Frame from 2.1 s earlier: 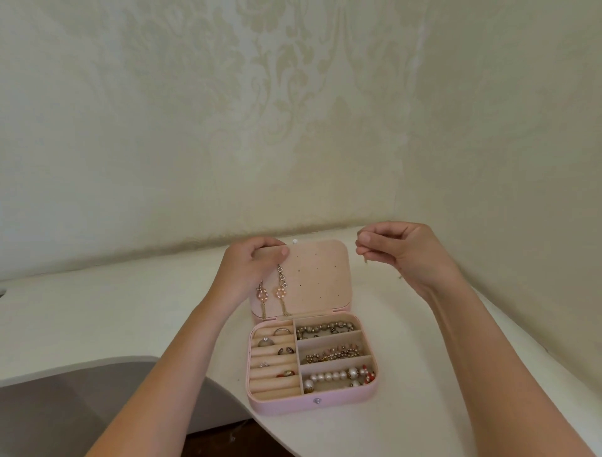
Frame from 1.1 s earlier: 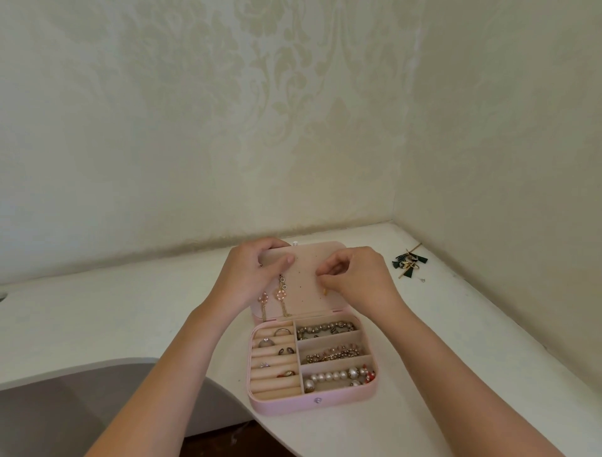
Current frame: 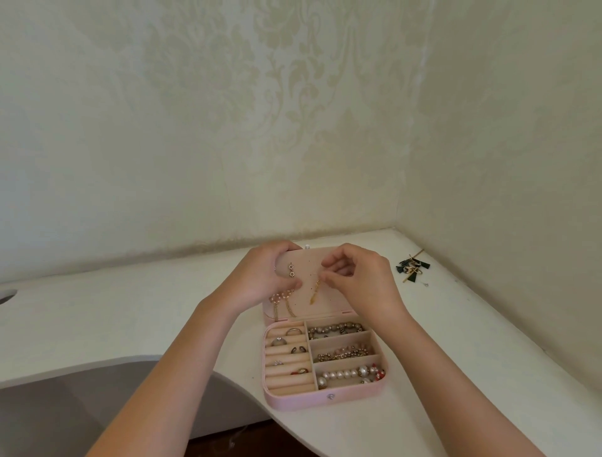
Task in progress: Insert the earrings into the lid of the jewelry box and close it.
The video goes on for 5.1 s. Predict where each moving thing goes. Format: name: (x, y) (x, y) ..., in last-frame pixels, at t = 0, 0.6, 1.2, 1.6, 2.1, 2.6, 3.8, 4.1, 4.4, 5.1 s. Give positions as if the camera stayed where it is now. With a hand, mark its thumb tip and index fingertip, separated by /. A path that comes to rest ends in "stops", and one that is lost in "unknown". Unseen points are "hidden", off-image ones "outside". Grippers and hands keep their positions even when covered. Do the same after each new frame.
left hand: (301, 285)/(306, 256) (296, 281)/(304, 257) (293, 279)/(305, 258) (290, 273)/(299, 256) (304, 277)/(298, 260) (286, 279)/(294, 265) (313, 272)/(299, 261) (320, 278)/(312, 261) (319, 282)/(307, 268) (320, 284)/(309, 272)
right hand: (320, 275)/(322, 267) (318, 272)/(325, 268) (320, 268)/(328, 270) (323, 285)/(330, 286) (319, 285)/(329, 288) (320, 286)/(329, 288) (313, 271)/(321, 277) (313, 279)/(317, 273) (352, 242)/(357, 239) (339, 263)/(337, 269)

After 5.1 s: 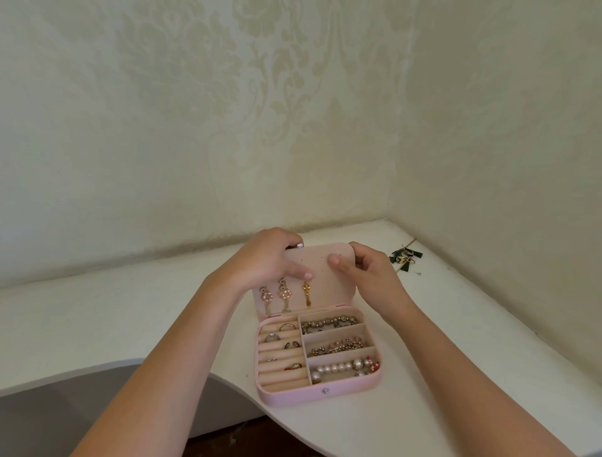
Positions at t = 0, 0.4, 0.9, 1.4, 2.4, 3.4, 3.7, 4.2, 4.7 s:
small stud earring: (419, 273) (419, 273) (417, 277) (416, 280) (380, 236) (308, 231) (299, 236) (303, 235) (306, 241)
left hand: (311, 277)/(300, 266) (311, 279)/(302, 271) (311, 276)/(294, 270) (312, 278)/(291, 276) (309, 298)/(294, 237) (302, 246)/(299, 240) (306, 250)/(304, 243) (309, 241)/(305, 241) (307, 243)/(307, 243)
right hand: (330, 256)/(329, 262) (330, 257)/(329, 265) (362, 241)/(359, 255) (420, 276)/(417, 277) (384, 238)/(379, 238) (309, 230)/(311, 229) (296, 237)/(297, 235) (303, 234)/(303, 234) (307, 242)/(305, 238)

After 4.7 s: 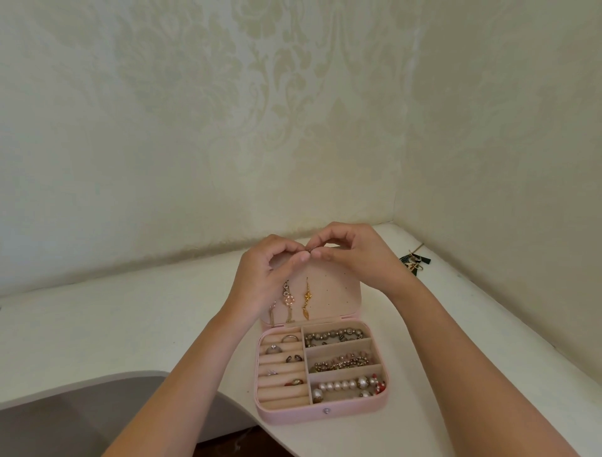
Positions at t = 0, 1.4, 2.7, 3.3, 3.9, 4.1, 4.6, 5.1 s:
left hand: (310, 252)/(310, 252) (308, 253)/(307, 256) (308, 256)/(305, 254) (311, 257)/(305, 260) (306, 259)/(304, 261) (308, 261)/(303, 260) (303, 275)/(300, 275) (306, 269)/(302, 271)

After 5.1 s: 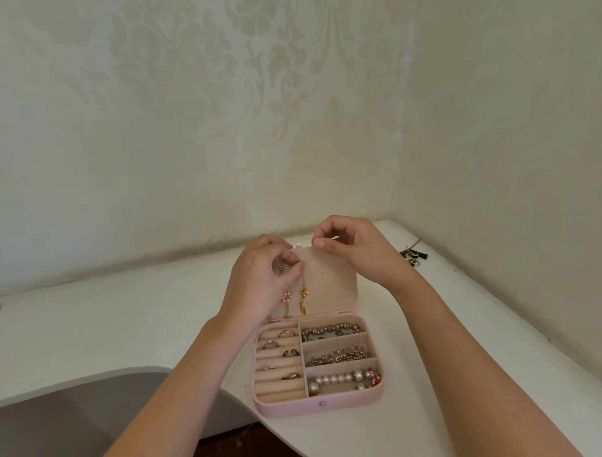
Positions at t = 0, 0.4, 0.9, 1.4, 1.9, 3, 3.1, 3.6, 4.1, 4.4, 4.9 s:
pink jewelry box: (313, 330) (314, 333) (307, 341) (306, 342) (305, 343) (305, 343) (304, 343) (307, 343) (306, 344) (308, 343) (318, 335)
left hand: (302, 265)/(298, 267) (306, 275)/(301, 266) (304, 311)/(298, 301) (305, 305)/(297, 296) (305, 302)/(297, 296) (304, 306)/(298, 298) (304, 305)/(298, 299) (305, 313)/(301, 307) (302, 315)/(293, 309) (302, 319)/(287, 314) (313, 281)/(301, 265)
right hand: (314, 243)/(314, 244) (324, 250)/(325, 249) (306, 295)/(302, 294) (300, 293)/(297, 291) (305, 291)/(300, 292) (306, 292)/(300, 292) (305, 293)/(301, 293) (305, 300)/(302, 301) (297, 303)/(302, 307) (296, 307)/(306, 315) (309, 271)/(304, 265)

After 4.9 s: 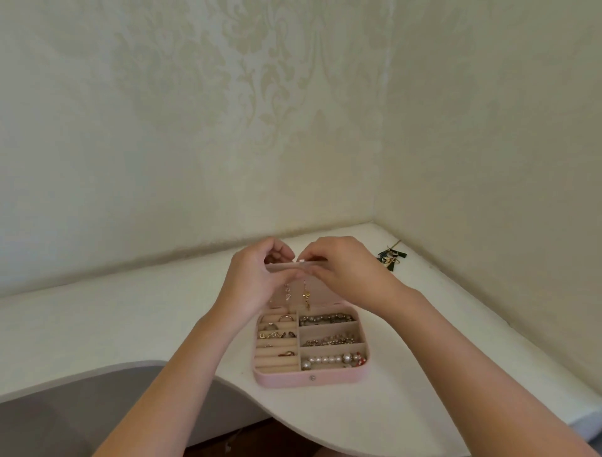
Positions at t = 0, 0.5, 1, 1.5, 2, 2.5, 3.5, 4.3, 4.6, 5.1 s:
rhinestone drop earring: (270, 335) (270, 335) (279, 335) (273, 328) (283, 286) (282, 275) (269, 277) (268, 276) (270, 273) (268, 279)
left hand: (304, 274)/(293, 259) (255, 306)/(254, 305) (281, 336)/(284, 330) (273, 326)/(274, 328) (279, 285)/(289, 281) (280, 277)/(279, 272) (269, 272)/(269, 267) (268, 267)/(268, 266) (269, 263)/(270, 269) (267, 264)/(257, 277)
right hand: (301, 264)/(296, 260) (308, 244)/(295, 240) (309, 244)/(297, 239) (309, 245)/(297, 240) (309, 247)/(297, 241) stops

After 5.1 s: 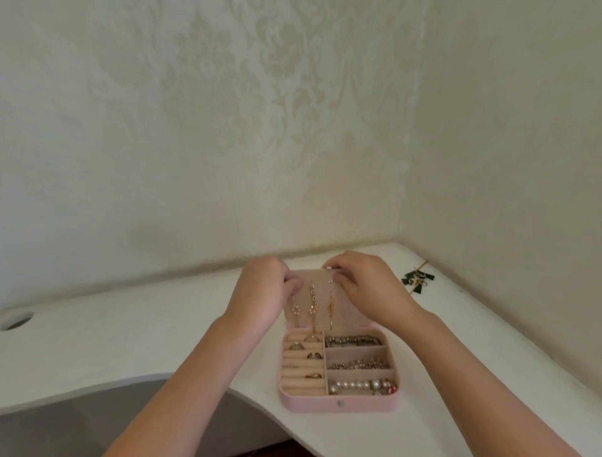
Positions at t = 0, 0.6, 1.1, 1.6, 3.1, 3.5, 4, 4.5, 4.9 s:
rhinestone drop earring: (294, 298) (289, 297) (287, 302) (290, 300) (293, 294) (293, 292) (293, 293) (293, 296) (292, 310)
left hand: (294, 283)/(284, 296) (296, 281)/(281, 273) (296, 289)/(297, 285) (294, 288)/(296, 280) (295, 280)/(296, 276) (294, 276)/(299, 273) (294, 275)/(300, 273) (293, 282)/(296, 276) (294, 298)/(289, 289)
right hand: (338, 270)/(322, 265) (305, 287)/(322, 271) (308, 290)/(308, 281) (311, 287)/(308, 279) (306, 280)/(301, 259) (455, 278)/(444, 271) (469, 302)/(458, 307) (406, 258)/(413, 250) (302, 270)/(308, 247)

